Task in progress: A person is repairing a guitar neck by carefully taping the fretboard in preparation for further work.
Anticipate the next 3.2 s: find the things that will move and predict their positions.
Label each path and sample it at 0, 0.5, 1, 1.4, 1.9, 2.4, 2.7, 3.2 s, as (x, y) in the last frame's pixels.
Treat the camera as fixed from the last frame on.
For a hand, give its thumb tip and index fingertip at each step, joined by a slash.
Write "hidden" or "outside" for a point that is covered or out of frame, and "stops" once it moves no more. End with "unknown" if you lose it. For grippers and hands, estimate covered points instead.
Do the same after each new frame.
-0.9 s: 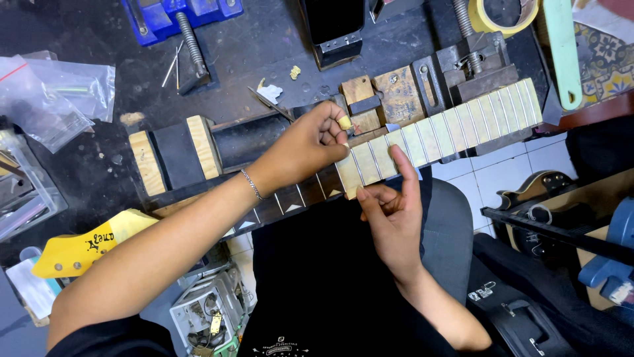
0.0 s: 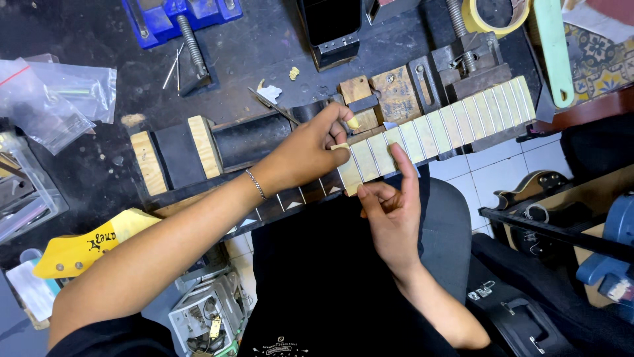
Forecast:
small yellow tape scrap: (353, 123) (355, 124) (364, 132) (362, 128) (361, 128) (364, 126) (345, 120) (342, 115)
left hand: (345, 153)/(352, 126) (345, 159)/(355, 125) (353, 183)/(362, 134) (343, 151)/(362, 129) (344, 156)/(358, 131) (349, 165)/(362, 131) (342, 150)/(344, 121) (344, 142)/(343, 116)

